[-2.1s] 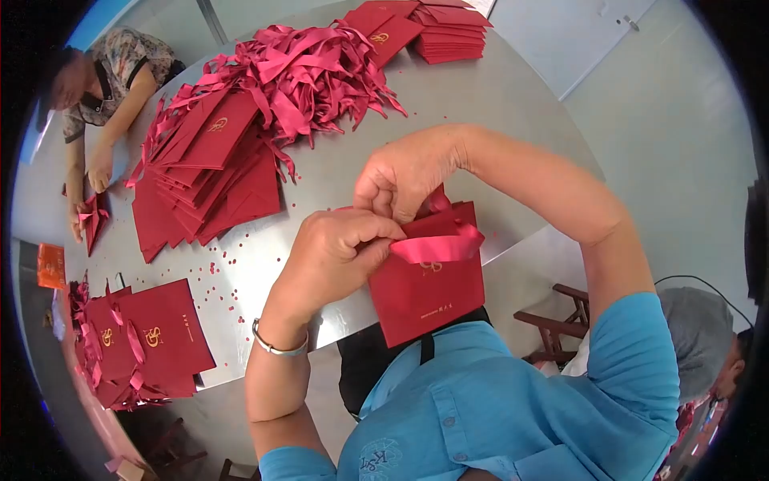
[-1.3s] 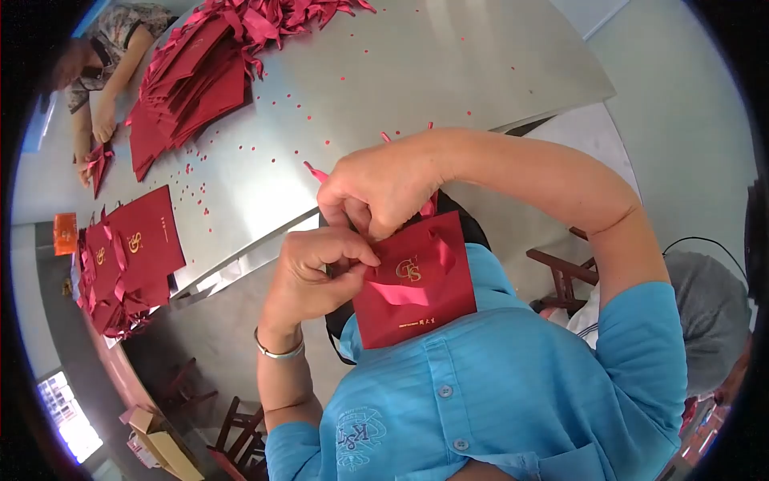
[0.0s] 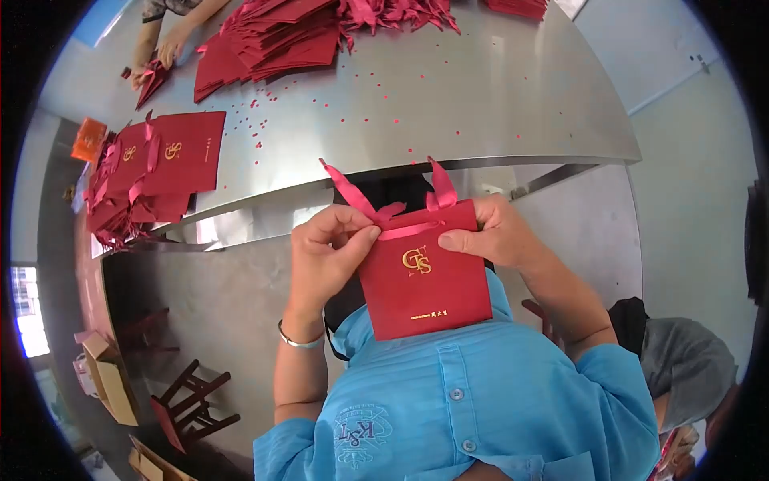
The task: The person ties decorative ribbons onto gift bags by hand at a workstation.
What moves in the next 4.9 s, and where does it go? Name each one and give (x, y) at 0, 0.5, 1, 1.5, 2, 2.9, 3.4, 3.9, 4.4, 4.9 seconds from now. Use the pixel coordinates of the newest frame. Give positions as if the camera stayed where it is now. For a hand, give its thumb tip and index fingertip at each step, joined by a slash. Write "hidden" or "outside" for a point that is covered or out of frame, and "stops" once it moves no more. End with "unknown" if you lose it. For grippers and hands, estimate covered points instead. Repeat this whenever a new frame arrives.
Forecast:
red gift bag with pink ribbon handles: (423, 272) (394, 259) (393, 234) (390, 246) (378, 252) (387, 246) (397, 232) (396, 236) (403, 244) (407, 244)
left hand: (375, 235)/(367, 224) (358, 244)/(344, 218) (364, 222)/(356, 204) (337, 200)/(348, 193) (295, 169)/(316, 170) (279, 158)/(297, 156) (357, 235)/(359, 202) (358, 202)/(378, 193) (372, 210)/(387, 204) (372, 213)/(380, 204)
right hand: (442, 241)/(428, 229) (420, 235)/(407, 221) (413, 218)/(402, 196) (405, 227)/(385, 207) (401, 236)/(377, 215) (406, 177)/(384, 203) (426, 129)/(396, 169) (408, 197)/(403, 181) (393, 198)/(393, 193) (407, 193)/(413, 187)

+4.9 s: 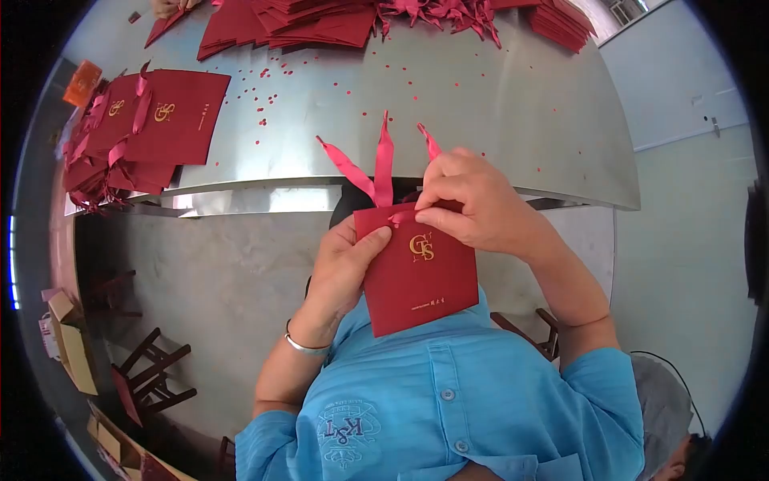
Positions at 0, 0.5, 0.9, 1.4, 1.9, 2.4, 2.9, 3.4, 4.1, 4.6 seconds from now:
red gift bag with pink ribbon handles: (419, 267) (422, 270) (423, 274) (419, 265) (400, 247) (390, 256) (394, 239) (367, 217) (184, 104) (182, 106)
left hand: (386, 227)/(394, 217) (393, 220)/(396, 215) (388, 226)/(393, 215) (394, 236)/(400, 212) (387, 242)/(394, 215) (344, 219)/(353, 197) (356, 233)/(357, 172) (296, 177)/(308, 151) (104, 109)/(104, 100) (172, 168)/(141, 174)
right hand: (429, 214)/(436, 208) (437, 200)/(438, 195) (462, 200)/(463, 190) (447, 199)/(435, 204) (435, 211)/(415, 200) (416, 217)/(404, 208) (415, 199)/(396, 174) (367, 130)/(350, 131) (274, 145)/(265, 107) (253, 173)/(233, 134)

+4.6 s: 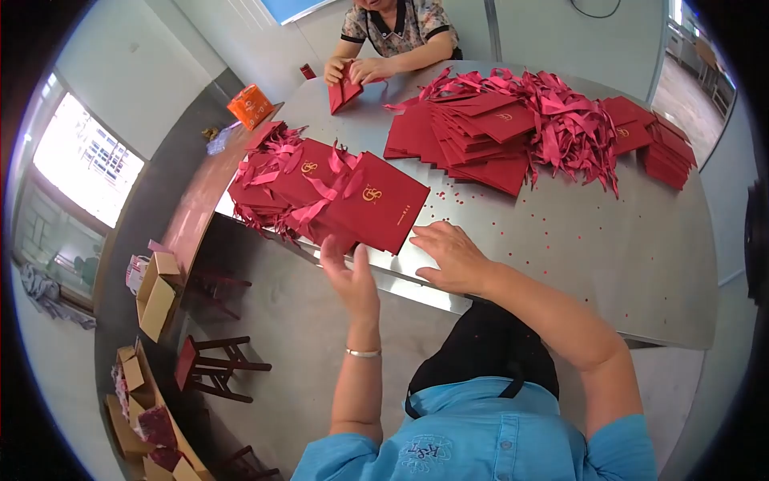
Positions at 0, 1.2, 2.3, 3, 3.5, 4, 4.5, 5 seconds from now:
folded red gift bag with gold logo: (628, 135) (628, 135) (628, 135) (628, 135) (628, 135) (631, 137) (659, 125) (628, 194)
left hand: (360, 246)/(330, 237) (369, 216)/(361, 222) (401, 234)/(388, 226) (573, 259)/(566, 246) (583, 238)/(573, 242) (582, 233)/(575, 237) (581, 232)/(575, 237) (580, 218)/(579, 225)
right hand: (422, 274)/(414, 240) (412, 270)/(407, 239) (423, 252)/(420, 224) (629, 202)/(626, 201) (637, 140)/(646, 130) (634, 135)/(646, 131) (675, 126)/(682, 127) (651, 152)/(645, 147)

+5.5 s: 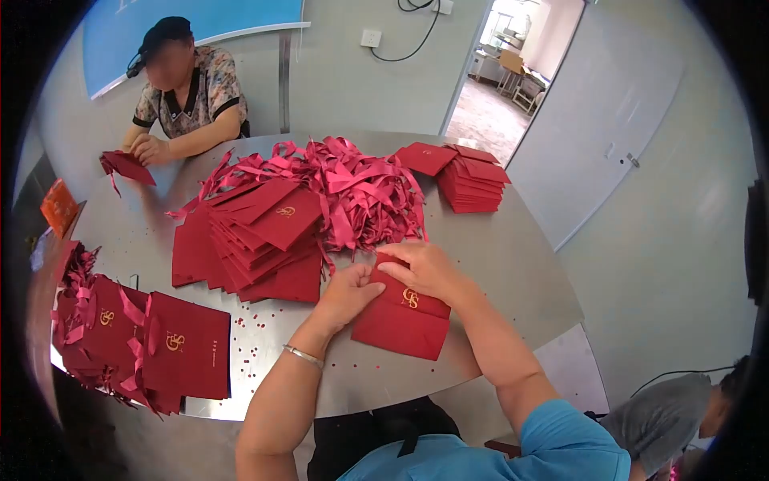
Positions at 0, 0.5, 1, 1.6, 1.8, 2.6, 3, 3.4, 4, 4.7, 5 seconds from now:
folded red gift bag with gold logo: (405, 308) (395, 283) (407, 311) (396, 324) (395, 323) (382, 338) (382, 342) (384, 342) (387, 333) (390, 338) (376, 349)
pink satin ribbon: hidden hidden hidden hidden hidden hidden (354, 190) (398, 162) (434, 218) (471, 282) (468, 280)
left hand: (385, 287)/(386, 279) (365, 270)/(361, 254) (387, 286)/(388, 268) (377, 282)/(376, 277) (377, 283)/(377, 280) (380, 300)/(372, 293) (382, 306)/(372, 301) (380, 306)/(369, 300) (375, 297)/(364, 293) (381, 303)/(389, 299) (377, 311)/(385, 309)
right hand: (383, 269)/(381, 251) (407, 260)/(408, 241) (411, 280)/(410, 274) (441, 309)/(418, 290) (424, 305)/(419, 294) (391, 225)/(388, 217) (369, 210)/(357, 207) (453, 146)/(446, 134) (435, 229)/(433, 225) (403, 279)/(397, 273) (406, 305)/(399, 295)

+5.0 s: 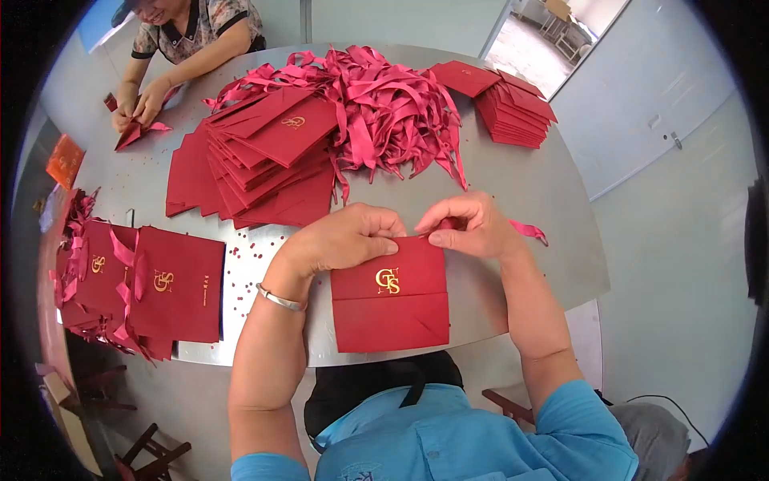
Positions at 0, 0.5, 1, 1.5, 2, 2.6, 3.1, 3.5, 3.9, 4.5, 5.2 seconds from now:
folded red gift bag with gold logo: (389, 295) (393, 296) (418, 304) (426, 305) (428, 309) (439, 301) (440, 311) (444, 308) (439, 304) (446, 305) (421, 291)
pink satin ribbon: (509, 225) (512, 230) (516, 228) (516, 228) (514, 228) (515, 229) (513, 230) (516, 230) (517, 230) (518, 230) (466, 231)
left hand: (395, 249)/(405, 245) (408, 255)/(417, 241) (418, 278)/(428, 257) (420, 277)/(431, 254) (415, 277)/(424, 259) (420, 253)/(436, 243) (420, 265)/(432, 254) (427, 262)/(434, 254) (432, 260)/(436, 255) (430, 256)/(438, 244) (425, 243)/(419, 243)
right hand: (432, 244)/(424, 230) (433, 244)/(428, 220) (441, 242)/(446, 221) (443, 242)/(456, 224) (441, 248)/(454, 230) (447, 230)/(463, 211) (440, 242)/(457, 219) (441, 236)/(462, 216) (443, 239)/(464, 218) (448, 233)/(464, 214) (441, 202)/(444, 191)

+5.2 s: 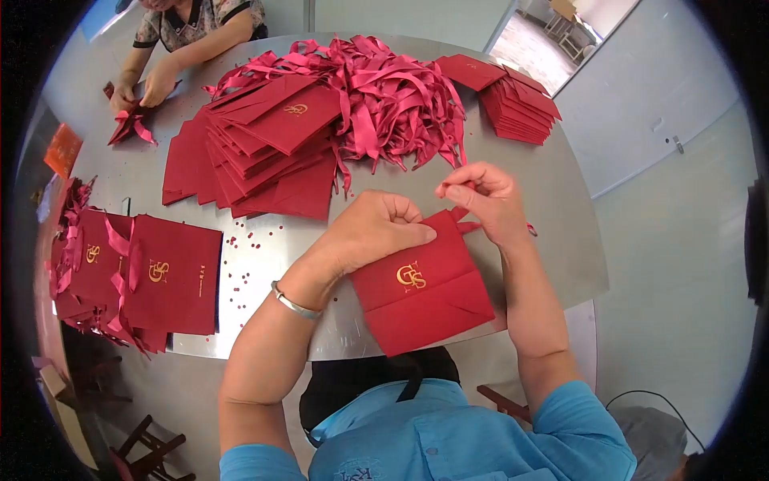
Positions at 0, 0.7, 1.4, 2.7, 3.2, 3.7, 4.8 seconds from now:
folded red gift bag with gold logo: (423, 285) (411, 276) (411, 276) (411, 311) (403, 316) (405, 313) (405, 310)
pink satin ribbon: (471, 225) (456, 222) (453, 226) (456, 275) (455, 299) (471, 281) (458, 290)
left hand: (429, 236)/(422, 236) (406, 228)/(413, 227) (407, 229)/(413, 227) (419, 264)/(429, 264) (425, 276)/(429, 271) (425, 273)/(430, 271) (417, 265)/(419, 251)
right hand: (446, 194)/(450, 183) (435, 223)/(433, 218) (436, 223)/(436, 223) (438, 231)/(425, 223) (448, 278)/(412, 250) (445, 271)/(405, 248) (440, 193)/(440, 184)

